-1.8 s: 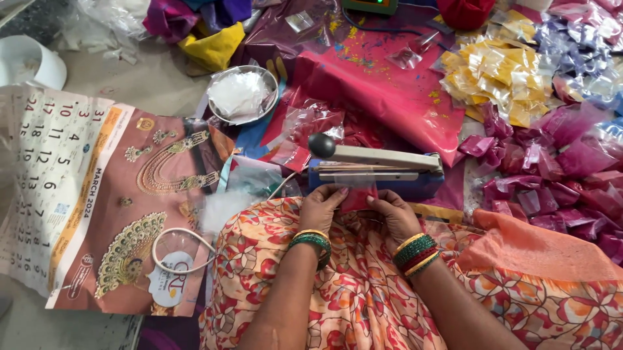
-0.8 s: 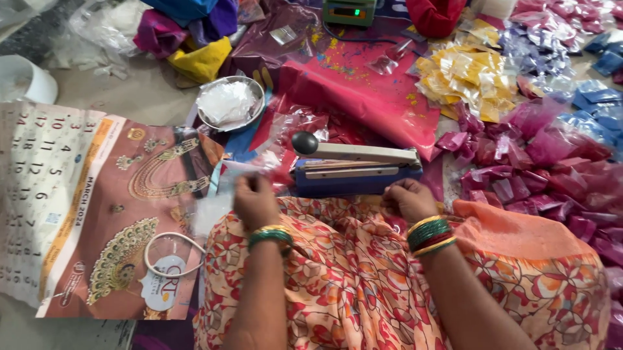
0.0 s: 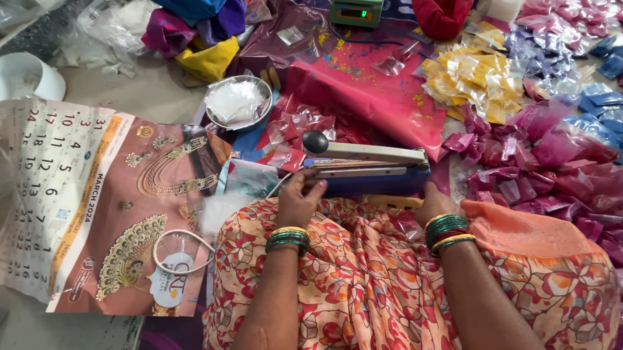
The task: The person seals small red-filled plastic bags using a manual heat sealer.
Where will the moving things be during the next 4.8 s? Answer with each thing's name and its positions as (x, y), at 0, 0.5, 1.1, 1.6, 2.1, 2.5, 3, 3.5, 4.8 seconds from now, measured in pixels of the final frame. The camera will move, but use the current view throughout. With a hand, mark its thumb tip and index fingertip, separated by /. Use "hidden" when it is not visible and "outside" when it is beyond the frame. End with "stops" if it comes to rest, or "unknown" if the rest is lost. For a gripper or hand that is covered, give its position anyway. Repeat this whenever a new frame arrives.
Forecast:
small red-filled plastic bag: (409, 226) (363, 209) (361, 198) (363, 206) (360, 206) (364, 211) (361, 204) (353, 200) (360, 181)
left hand: (324, 181)/(318, 169) (372, 222)/(365, 189) (362, 204)/(363, 194) (355, 192)/(359, 192) (358, 198)/(357, 200) (355, 201)/(355, 202) (349, 193)/(349, 196) (336, 185)/(338, 185) (338, 125)/(312, 104)
right hand: (416, 212)/(430, 194) (380, 210)/(371, 195) (378, 202)/(386, 179) (378, 200)/(375, 201) (375, 208)/(375, 205) (382, 201)/(377, 198) (377, 201)/(372, 200) (353, 221)/(348, 208) (362, 185)/(360, 183)

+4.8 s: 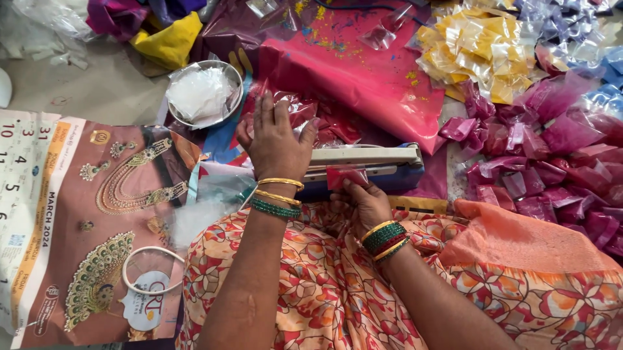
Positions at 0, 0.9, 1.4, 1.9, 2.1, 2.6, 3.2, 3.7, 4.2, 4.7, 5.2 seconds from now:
small red-filled plastic bag: (347, 178) (348, 177) (348, 177) (348, 179) (351, 173) (339, 183) (345, 198) (332, 196) (261, 157) (273, 163) (273, 163)
left hand: (315, 122)/(283, 99) (305, 136)/(284, 119) (310, 137)/(285, 126) (267, 166)/(241, 149) (312, 203)/(305, 192) (321, 187)/(322, 182) (337, 197)/(336, 194) (317, 192)/(314, 193) (268, 167)/(232, 145) (268, 175)/(249, 168) (266, 171)/(251, 163)
right hand: (349, 182)/(346, 179) (383, 180)/(356, 190) (395, 186)/(362, 195) (374, 174)/(358, 182) (365, 176)/(359, 182) (356, 183)/(350, 182) (349, 196)/(349, 193) (355, 192)/(354, 189) (399, 181)/(398, 181) (416, 65)/(416, 75) (383, 57)/(390, 58)

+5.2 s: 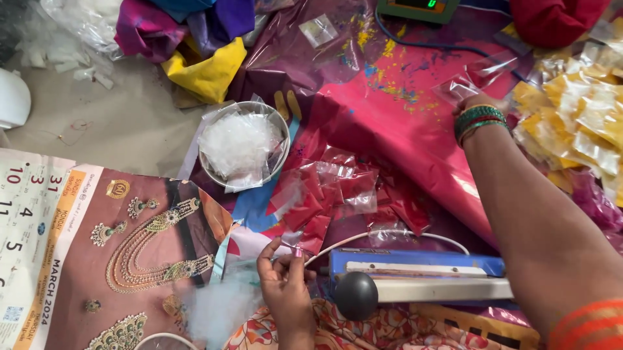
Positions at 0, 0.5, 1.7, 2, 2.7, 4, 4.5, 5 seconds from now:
small red-filled plastic bag: (459, 91) (469, 79) (441, 335) outside outside outside outside (384, 318)
left hand: (297, 256)/(279, 239) (301, 257)/(283, 240) (298, 283)/(277, 268) outside/(406, 336) outside (412, 345)/(411, 345) (390, 324)/(389, 325) (318, 313)/(309, 301)
right hand: (453, 97)/(460, 97) (537, 46)/(495, 76) (462, 306)/(443, 283) (470, 344)/(462, 327) outside/(438, 344) (440, 336)/(432, 328) outside/(398, 329) (389, 323)/(388, 312)

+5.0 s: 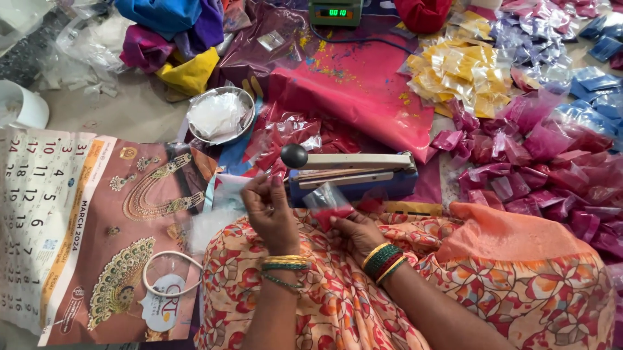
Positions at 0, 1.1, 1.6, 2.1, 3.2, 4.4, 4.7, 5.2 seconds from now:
blue manual heat sealer: (351, 177) (359, 173) (363, 167) (366, 159) (354, 178) stops
small red-filled plastic bag: (330, 209) (347, 186) (345, 184) (346, 185) (344, 194) (248, 193) hidden hidden
small red-filled plastic bag: (370, 205) (370, 205) (370, 205) (370, 205) (370, 205) (370, 205) (370, 201) (354, 207)
left hand: (276, 180)/(272, 180) (317, 142)/(290, 122) (316, 142)/(296, 128) (320, 143)/(297, 133) (315, 210)/(317, 207) (251, 190)/(248, 192) (281, 183)/(251, 159) (351, 221)/(341, 191)
right hand: (337, 218)/(336, 214) (345, 189)/(344, 185) (358, 182)/(342, 189) (362, 185)/(333, 194) (348, 193)/(336, 199) (347, 222)/(347, 220) (378, 212)/(385, 200) (367, 210)/(365, 203)

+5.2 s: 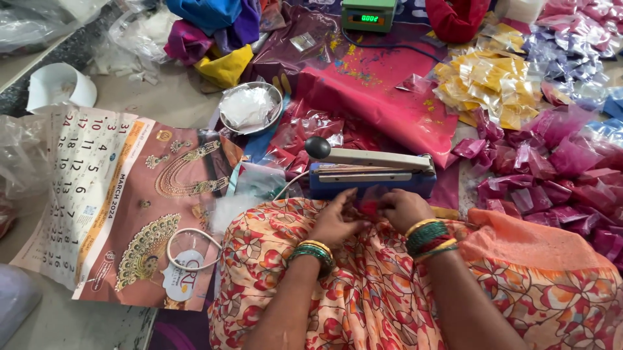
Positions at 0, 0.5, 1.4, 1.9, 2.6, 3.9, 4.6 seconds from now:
small red-filled plastic bag: (369, 205) (366, 205) (363, 206) (354, 204) (352, 199) (365, 197) (367, 195)
left hand: (365, 219)/(357, 189) (355, 205)/(362, 201) (359, 203)/(358, 204) (346, 193)/(344, 198) (325, 129)/(306, 119) (330, 148)/(301, 127) (296, 160)/(265, 144)
right hand: (381, 211)/(380, 204) (388, 214)/(378, 207) (372, 206)/(369, 199) (361, 211)/(360, 205) (357, 201)/(358, 200) (400, 202)/(374, 201) (372, 192)/(369, 199)

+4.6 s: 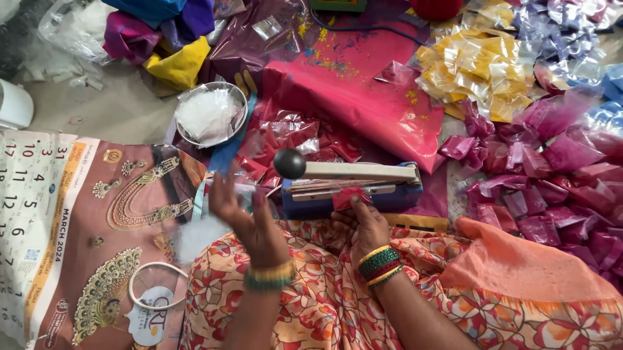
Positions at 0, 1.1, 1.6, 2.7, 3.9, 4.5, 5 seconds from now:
small red-filled plastic bag: (350, 199) (344, 222) (329, 225) hidden hidden hidden hidden
small red-filled plastic bag: (396, 74) (396, 74) (396, 74) (396, 74) (353, 234) (338, 221) (341, 226)
left hand: (256, 191)/(219, 172) (333, 216)/(333, 212) (318, 220)/(316, 219) (277, 184)/(261, 171) (337, 240)/(331, 204) (329, 218)/(331, 214) (328, 213)/(329, 215)
right hand: (356, 198)/(353, 204) (350, 215)/(351, 210) (350, 216)/(350, 214) (409, 90)/(413, 85) (386, 232)/(380, 227) (353, 221)/(354, 210) (354, 222)/(355, 219)

